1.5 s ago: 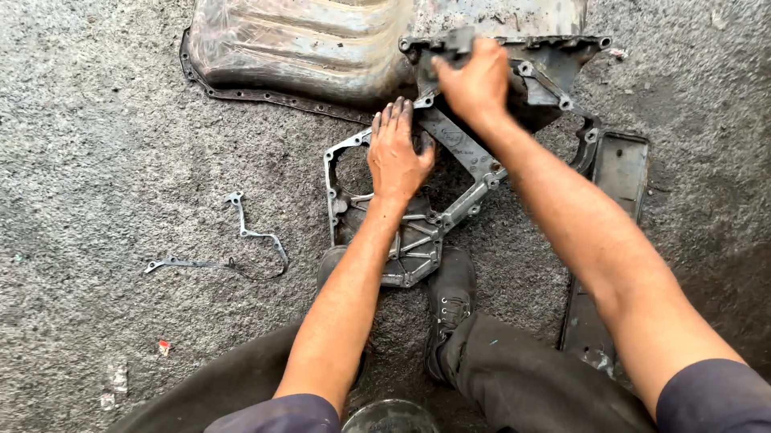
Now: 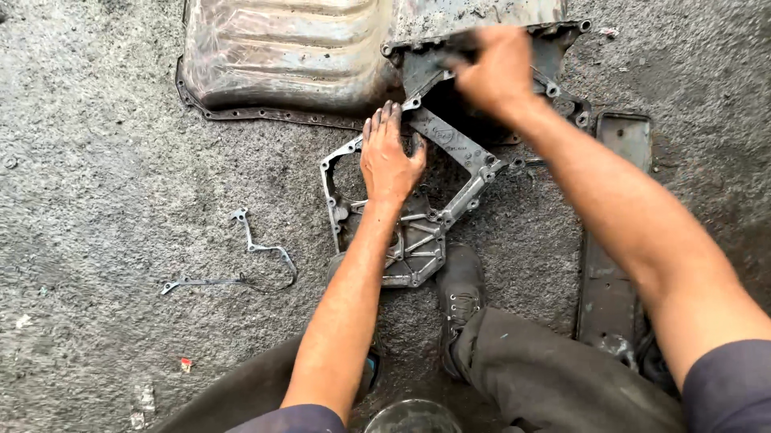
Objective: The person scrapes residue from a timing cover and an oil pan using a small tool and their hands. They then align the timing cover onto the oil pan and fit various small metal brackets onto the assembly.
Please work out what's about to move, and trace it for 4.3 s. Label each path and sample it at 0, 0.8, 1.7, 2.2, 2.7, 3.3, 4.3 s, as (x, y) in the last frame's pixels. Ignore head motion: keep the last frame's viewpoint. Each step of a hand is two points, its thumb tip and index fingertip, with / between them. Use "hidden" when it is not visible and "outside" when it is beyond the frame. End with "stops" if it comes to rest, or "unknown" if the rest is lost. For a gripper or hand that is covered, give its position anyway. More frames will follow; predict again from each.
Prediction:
small metal bracket-shaped scraper: (464, 45) (491, 57) (532, 32) (456, 38) (518, 31) (521, 55) (549, 64)
left hand: (420, 144)/(392, 104) (413, 142)/(388, 106) (412, 141)/(389, 107) (412, 142)/(387, 106) (409, 140)/(385, 104) (405, 142)/(381, 103) (445, 90)/(428, 28)
right hand: (450, 64)/(466, 49) (474, 61)/(487, 60) (501, 53)/(529, 34) (452, 69)/(470, 45) (493, 59)/(511, 33) (502, 62)/(510, 53) (535, 68)/(539, 75)

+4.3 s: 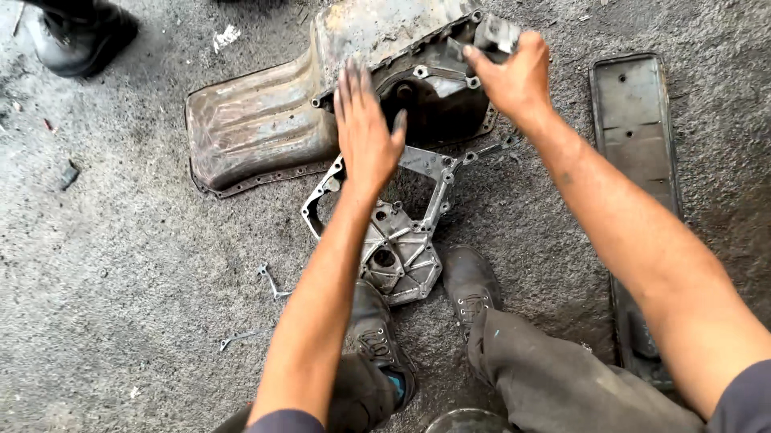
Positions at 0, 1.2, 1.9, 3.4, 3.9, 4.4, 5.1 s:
cast aluminium timing cover: (407, 183) (398, 190) (402, 184) (400, 168) stops
small metal bracket-shaped scraper: (492, 38) (477, 41) (519, 64) (495, 38) (492, 37) (484, 27) (482, 36)
left hand: (396, 110)/(351, 68) (414, 112)/(376, 59) (429, 86)/(387, 53) (371, 15)/(367, 17) (412, 38)/(404, 39) (414, 47)/(400, 40) (391, 23)/(387, 26)
right hand: (477, 50)/(488, 53) (449, 55)/(460, 52) (484, 79)/(487, 76) (472, 44)/(481, 44) (469, 40)/(502, 47) (466, 33)/(479, 34) (463, 47)/(469, 40)

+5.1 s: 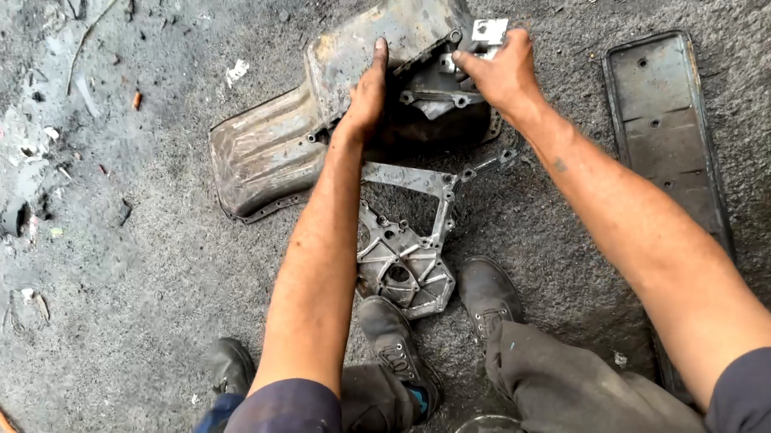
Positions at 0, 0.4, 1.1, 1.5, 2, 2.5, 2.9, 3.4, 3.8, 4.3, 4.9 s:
small metal bracket-shaped scraper: (481, 41) (455, 54) (437, 56) (488, 42) (497, 44) (491, 41) (491, 45) (508, 47) (494, 30) (498, 34) (507, 38)
left hand: (381, 48)/(383, 48) (384, 46)/(396, 51) (380, 45)/(389, 56) (378, 44)/(381, 58) (377, 47)/(382, 60) (382, 46)/(382, 56) (378, 49)/(380, 63) (381, 47)/(381, 69) (382, 49)/(378, 64) stops
right hand: (461, 57)/(467, 48) (434, 69)/(453, 70) (421, 74)/(436, 73) (464, 61)/(481, 57) (474, 57)/(496, 56) (469, 49)/(507, 42) (467, 54)/(497, 53) (474, 53)/(497, 52) (473, 33)/(500, 35) (480, 35)/(507, 18) (487, 65)/(498, 44)

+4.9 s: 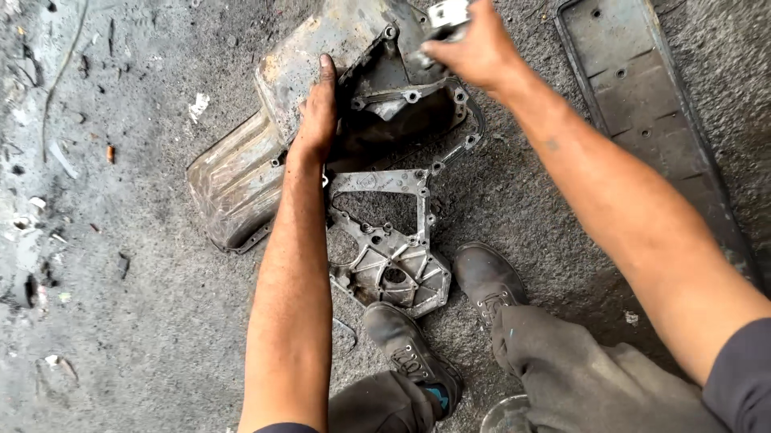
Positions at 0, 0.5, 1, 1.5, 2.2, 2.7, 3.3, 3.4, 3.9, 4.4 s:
cast aluminium timing cover: (379, 198) (377, 193) (382, 191) (368, 197) (409, 229) (411, 217) (436, 249) (441, 239) (402, 241) (398, 180)
small metal bracket-shaped scraper: (446, 22) (465, 31) (394, 90) (369, 123) (635, 115) outside hidden hidden hidden hidden
left hand: (324, 59)/(327, 70) (320, 51)/(327, 51) (326, 91)/(327, 80) (317, 65)/(312, 60) (336, 246)/(304, 244) (351, 228)/(338, 234) (429, 250)/(425, 233) (433, 255)/(429, 232) (388, 246)/(369, 227) (360, 195)/(352, 187)
right hand: (432, 53)/(438, 30) (443, 52)/(452, 43) (398, 82)/(405, 77) (389, 109)/(392, 101) (596, 135)/(605, 124) outside unknown

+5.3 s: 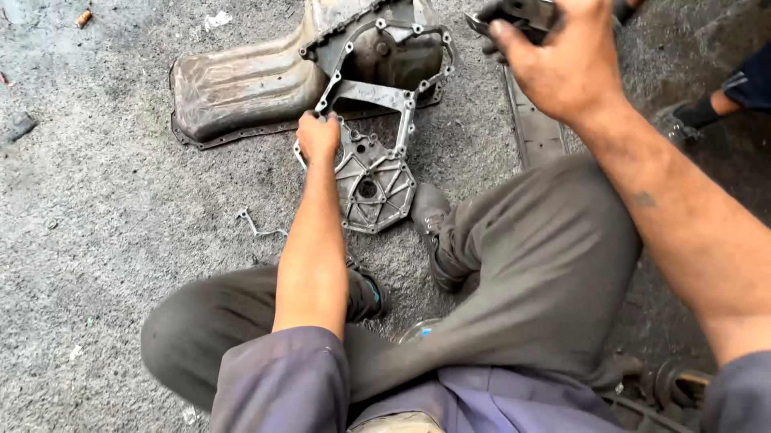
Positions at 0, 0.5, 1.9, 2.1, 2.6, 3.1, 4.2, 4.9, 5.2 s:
cast aluminium timing cover: (367, 114) (361, 110) (369, 92) (363, 99) (371, 105) (372, 109) (391, 127) (410, 121) (393, 126)
small metal bracket-shaped scraper: (518, 14) (487, 18) (442, 110) (435, 109) (420, 83) (442, 101) (476, 67) (381, 89) (366, 112)
left hand: (331, 111)/(311, 110) (350, 158)/(336, 161) (322, 139)/(289, 147) (322, 150)/(309, 162) (325, 166)/(324, 178) (341, 177)/(334, 188) (344, 111)/(324, 119) (350, 125)/(331, 117) (347, 117)/(341, 109)
right hand: (500, 28)/(508, 12) (470, 32)/(464, 17) (444, 111)/(443, 108) (433, 112)/(436, 107) (416, 92)/(416, 89) (440, 100)/(439, 93) (477, 74)/(480, 61) (389, 103)/(388, 83) (368, 117)/(369, 106)

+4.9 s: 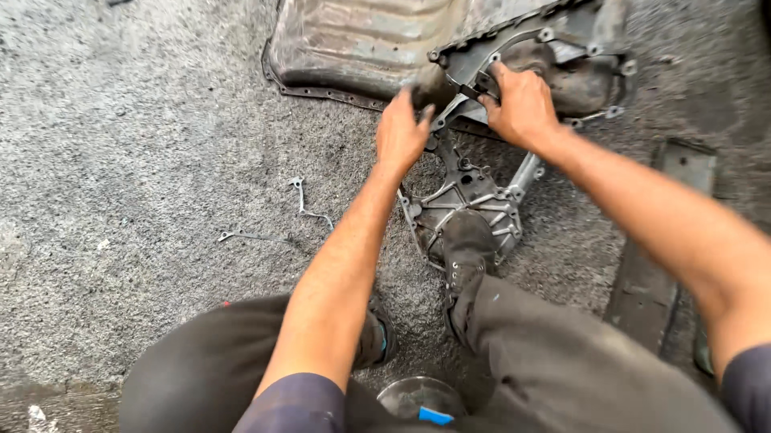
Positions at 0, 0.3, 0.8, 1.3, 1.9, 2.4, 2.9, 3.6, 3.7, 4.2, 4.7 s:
cast aluminium timing cover: (494, 135) (473, 130) (483, 130) (487, 121) (482, 126) (479, 125) (471, 118) (469, 122) (470, 123) stops
small metal bracket-shaped scraper: (481, 87) (451, 102) (444, 115) (444, 108) (435, 120) (432, 135) (436, 137) (435, 140) (433, 143) (434, 140) (422, 158)
left hand: (428, 110)/(412, 91) (429, 97)/(427, 86) (406, 119)/(409, 110) (409, 111)/(411, 103) (405, 116)/(410, 107) (405, 129)/(410, 120) (400, 152)/(410, 134) (403, 146)/(395, 128) (402, 150)/(397, 128) (392, 152)/(395, 129) (390, 162)/(397, 132)
right hand: (482, 106)/(493, 83) (451, 108)/(458, 98) (432, 124)/(441, 117) (433, 121)/(443, 116) (431, 124)/(439, 118) (433, 133)/(441, 125) (434, 146)/(436, 138) (427, 143)/(427, 133) (427, 146)/(426, 137) (426, 142)/(424, 134) (420, 159)/(420, 153)

